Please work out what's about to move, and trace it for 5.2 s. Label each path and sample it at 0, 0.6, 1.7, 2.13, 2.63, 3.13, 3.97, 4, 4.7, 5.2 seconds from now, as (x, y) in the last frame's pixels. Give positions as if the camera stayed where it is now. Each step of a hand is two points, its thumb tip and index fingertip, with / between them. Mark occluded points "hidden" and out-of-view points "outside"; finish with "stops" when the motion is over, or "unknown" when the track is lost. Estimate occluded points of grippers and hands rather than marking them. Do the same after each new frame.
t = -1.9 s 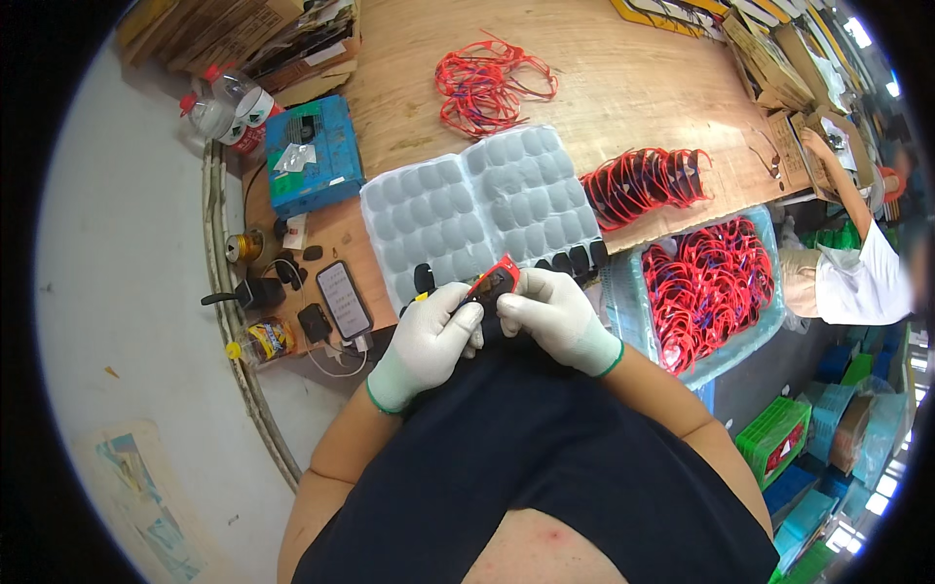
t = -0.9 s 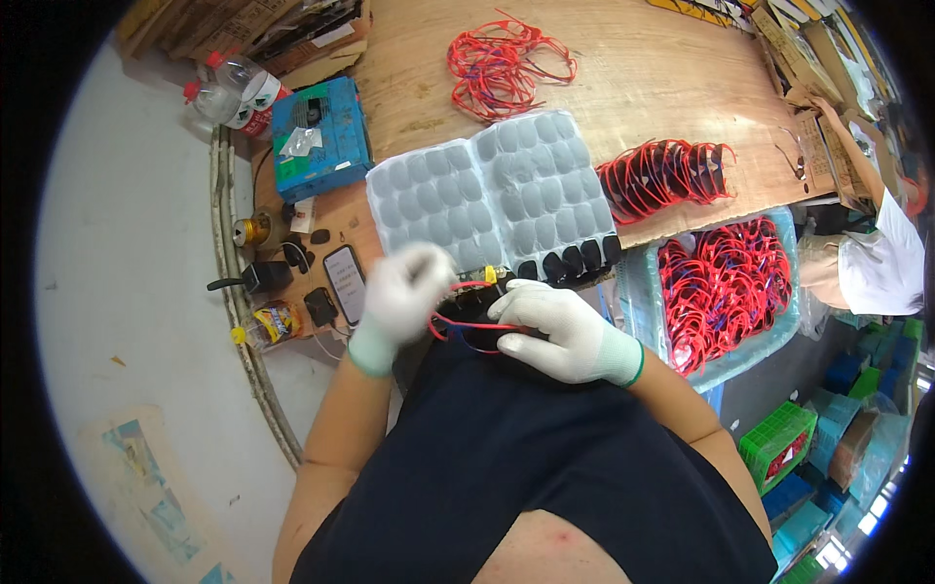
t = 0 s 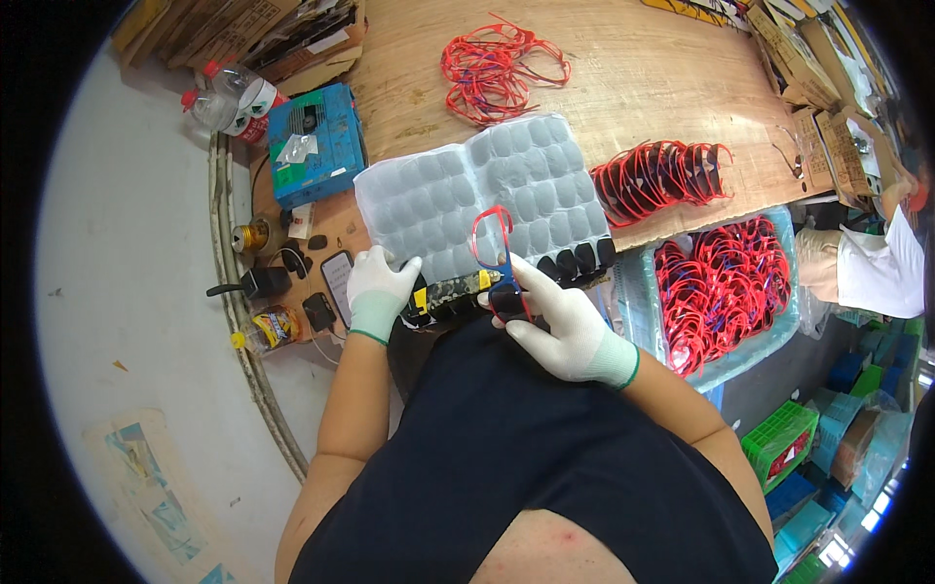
red and blue sunglasses frame: (500, 267) (507, 267) (484, 286) (526, 263) (516, 269) (483, 289) (482, 291) (480, 291) (473, 276) (459, 280)
dark sunglass lens: (400, 261) (384, 254) (469, 292) (475, 284) (495, 292) (479, 297) hidden hidden (466, 279) (449, 284)
left hand: (420, 265)/(391, 266) (393, 258)/(382, 248) (453, 282)/(478, 278) (463, 282)/(476, 267) (478, 288)/(485, 267) (458, 294)/(481, 287) (462, 292)/(475, 287) (461, 296)/(474, 287) (445, 269)/(468, 281) (442, 287)/(450, 293)
right hand: (516, 326)/(505, 251) (520, 323)/(508, 252) (502, 315)/(490, 317) (508, 303)/(515, 276) (515, 300)/(507, 287) (507, 323)/(485, 320) (496, 324)/(496, 313) (495, 325)/(495, 314) (489, 305)/(482, 307) (476, 316)/(476, 301)

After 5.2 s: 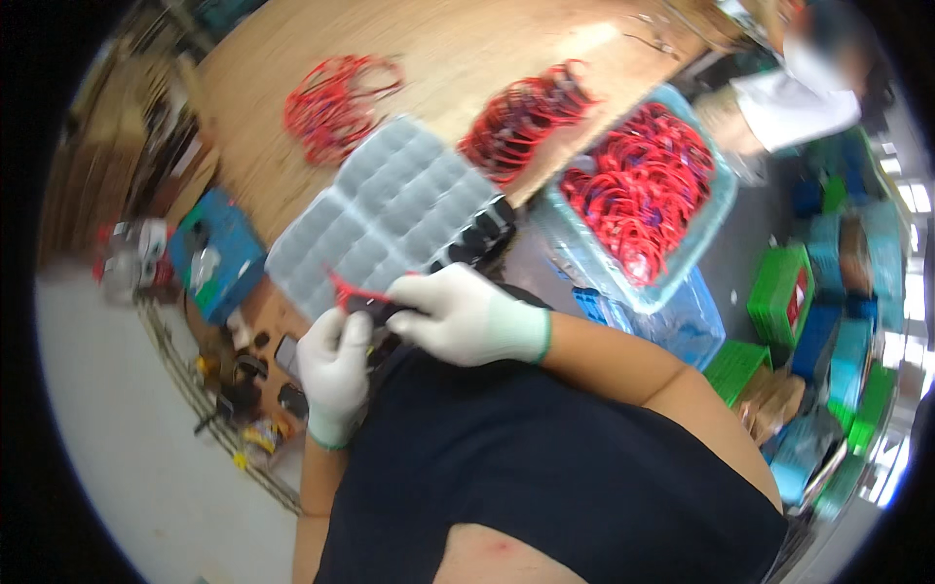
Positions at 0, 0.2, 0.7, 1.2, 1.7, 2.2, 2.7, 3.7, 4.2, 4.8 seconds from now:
red and blue sunglasses frame: (373, 301) (371, 303) (335, 369) (352, 377) (411, 307) (501, 178) (590, 71) (574, 94) stops
tangled pile of red glasses frames: (335, 107) (335, 107) (335, 107) (335, 107) (335, 107) (335, 107) (348, 92) (328, 166) (327, 167) (325, 154)
dark sunglass lens: (370, 310) (389, 294) (382, 338) hidden hidden hidden hidden hidden hidden hidden
left hand: (361, 315)/(374, 317) (396, 319)/(398, 314) (379, 368)/(390, 355) (383, 377)/(407, 374) (430, 314)/(445, 298) (358, 151)/(335, 150) (361, 129)/(322, 95) (306, 131)/(302, 142) (262, 176)/(276, 197) (260, 142)/(253, 164)
right hand: (401, 325)/(396, 312) (410, 317)/(405, 310) (413, 359)/(406, 349) (397, 364)/(426, 371) (441, 315)/(470, 328) (507, 216)/(525, 214) (581, 85)/(588, 86) (579, 93)/(580, 92) (621, 84)/(618, 82) (566, 100)/(554, 93)

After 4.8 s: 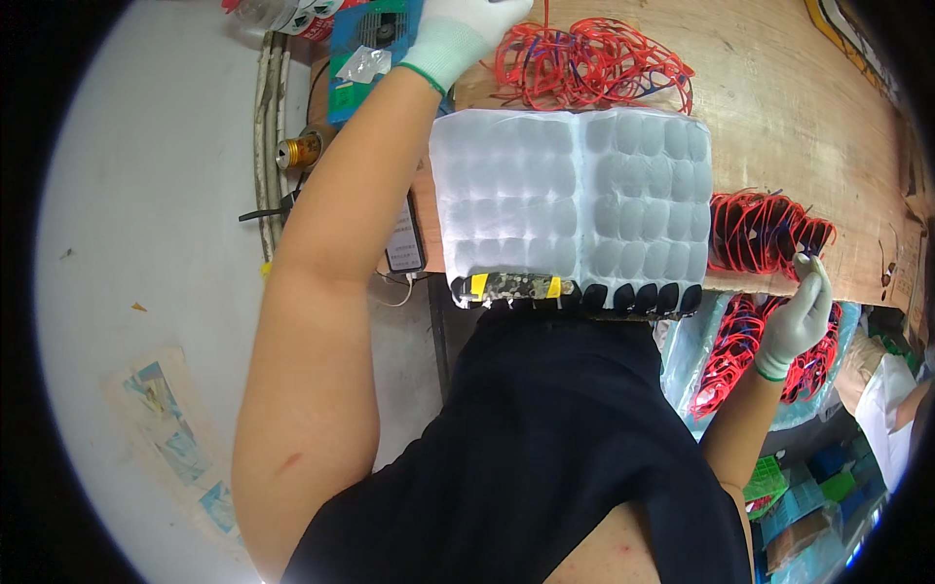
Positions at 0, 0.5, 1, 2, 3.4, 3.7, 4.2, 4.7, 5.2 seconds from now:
red and blue sunglasses frame: hidden (312, 232) (274, 284) (464, 332) (503, 361) (515, 389) (561, 378) (583, 387) (548, 380)
camouflage and yellow utility knife: (514, 286) (503, 284) (503, 253) (510, 257) stops
dark sunglass lens: (595, 296) hidden hidden (595, 291) (523, 366) (531, 393) (574, 381) (566, 379) (557, 377)
left hand: outside/(500, 14) (338, 253)/(321, 219) (278, 292)/(278, 264) (476, 348)/(479, 319) (496, 386)/(504, 377) (495, 408)/(514, 400) (543, 394)/(549, 391) (565, 412)/(553, 413) (538, 410)/(553, 369)
right hand: (814, 278)/(812, 257) (535, 295)/(536, 268) (534, 273)/(535, 248) (604, 305)/(608, 290) (538, 370)/(548, 339) (552, 394)/(535, 386) (597, 376)/(584, 383) (603, 380)/(599, 385) (556, 394)/(555, 391)

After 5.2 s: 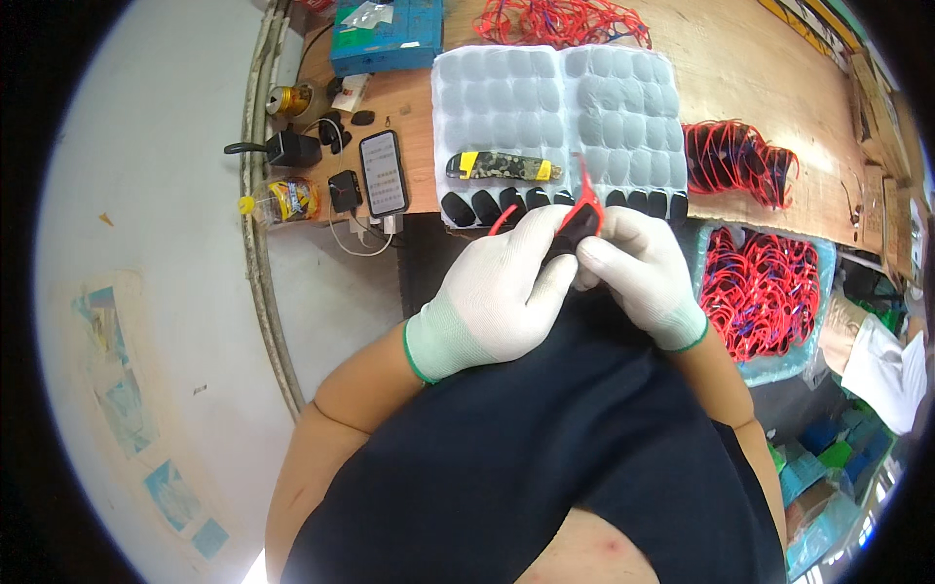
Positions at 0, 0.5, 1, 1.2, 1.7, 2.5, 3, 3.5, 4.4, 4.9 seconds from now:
red and blue sunglasses frame: (570, 229) (585, 270) (674, 197) (682, 211) (653, 210) (596, 193) (456, 161) (447, 164) (504, 162) (513, 163)
dark sunglass lens: (577, 231) (624, 234) (664, 237) (665, 250) hidden hidden (481, 196) (474, 198) (525, 200) (536, 203)
dark sunglass lens: (566, 208) (566, 208) (590, 212) (603, 214) (645, 221) (580, 210) (427, 163) (423, 169) (483, 165) (499, 169)
box of white lens trays: (560, 134) (560, 134) (560, 134) (560, 134) (560, 134) (560, 134) (560, 134) (563, 139) (578, 136) (583, 133)
left hand: (563, 266)/(574, 213) (549, 302)/(578, 271) (567, 222)/(570, 212) (565, 215)/(566, 197) (631, 228)/(640, 213) (540, 175)/(582, 173) (381, 145)/(414, 137) (378, 149)/(409, 148) (437, 139)/(465, 138) (457, 145)/(485, 136)
right hand: (580, 245)/(576, 252) (572, 291)/(599, 233) (654, 261)/(684, 194) (658, 273)/(684, 191) (657, 255)/(644, 212) (611, 232)/(592, 212) (594, 258)/(592, 251) (608, 258)/(605, 257) (636, 262)/(632, 259) (671, 232)/(680, 227)

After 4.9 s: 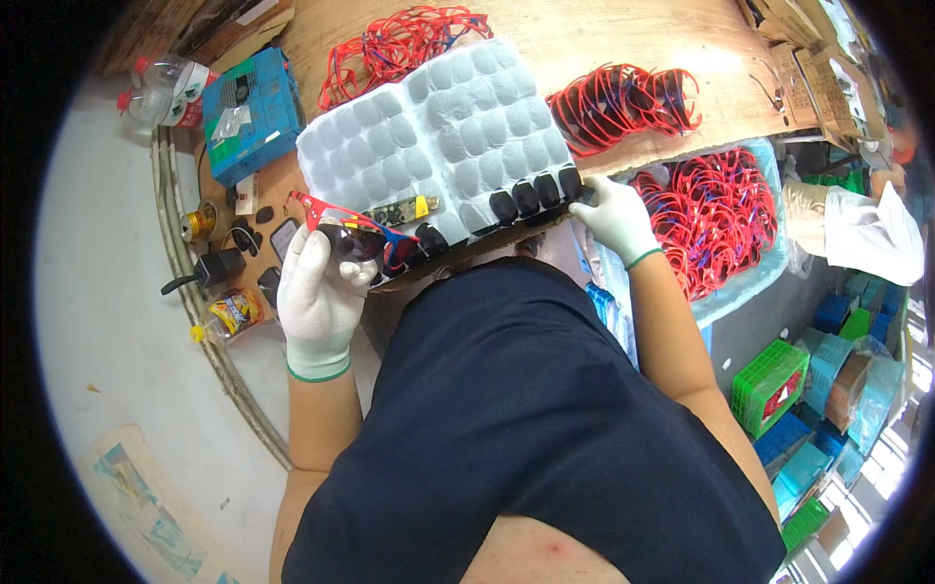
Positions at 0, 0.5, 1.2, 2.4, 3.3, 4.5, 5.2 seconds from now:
red and blue sunglasses frame: (365, 228) (376, 221) (364, 226) (242, 330) (249, 304) (332, 290) (427, 252)
dark sunglass lens: (400, 254) (412, 247) (399, 249) (274, 333) hidden hidden hidden
dark sunglass lens: (351, 242) (360, 236) (349, 242) (242, 341) (282, 311) (372, 286) (456, 255)
box of white lens trays: (437, 156) (440, 152) (437, 152) (415, 167) (438, 154) stops
left hand: (310, 236)/(332, 215) (320, 228)/(339, 213) (308, 235)/(327, 225) (214, 353)/(223, 334) (256, 312)/(265, 294) (349, 287)/(370, 281) (413, 252)/(437, 240)
right hand: (577, 204)/(586, 194) (579, 202)/(588, 202) (566, 238)/(573, 237) (387, 275)/(381, 261) (387, 316)/(361, 224) (398, 306)/(398, 310) (477, 270)/(471, 252)

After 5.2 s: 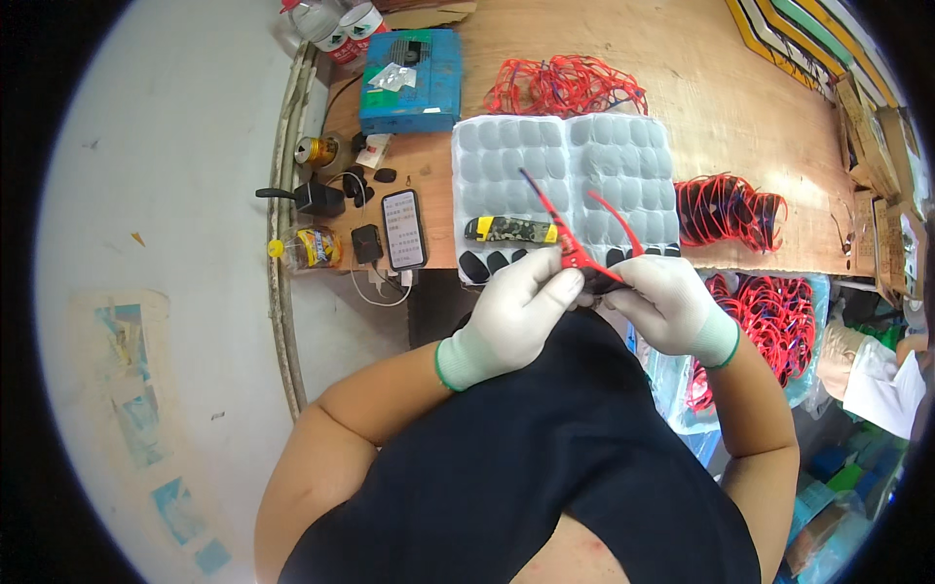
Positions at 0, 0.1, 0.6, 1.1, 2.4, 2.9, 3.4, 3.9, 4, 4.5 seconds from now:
red and blue sunglasses frame: (599, 272) (592, 275) (593, 257) (554, 226) (674, 219) (763, 213) (762, 219) (775, 215) stops
red and blue sunglasses frame: hidden hidden hidden hidden hidden hidden (475, 91) (489, 61) (484, 54) (493, 120)
dark sunglass lens: (599, 283) (593, 288) (586, 264) (549, 226) hidden hidden hidden hidden hidden hidden
left hand: (572, 268)/(588, 266) (575, 287)/(586, 276) (574, 272)/(579, 278) (549, 244)/(547, 257) (633, 221)/(635, 229) (526, 94)/(517, 91) (483, 93)/(456, 107) (497, 51)/(484, 58) (491, 54)/(482, 58) (494, 156)/(496, 147)
right hand: (608, 301)/(608, 286) (609, 305)/(605, 288) (596, 296)/(585, 280) (559, 255)/(553, 252) (690, 237)/(694, 233) (766, 213)/(762, 213) (765, 217)/(763, 217) (736, 238)/(742, 227) (689, 250)/(699, 237) (629, 263)/(641, 251)

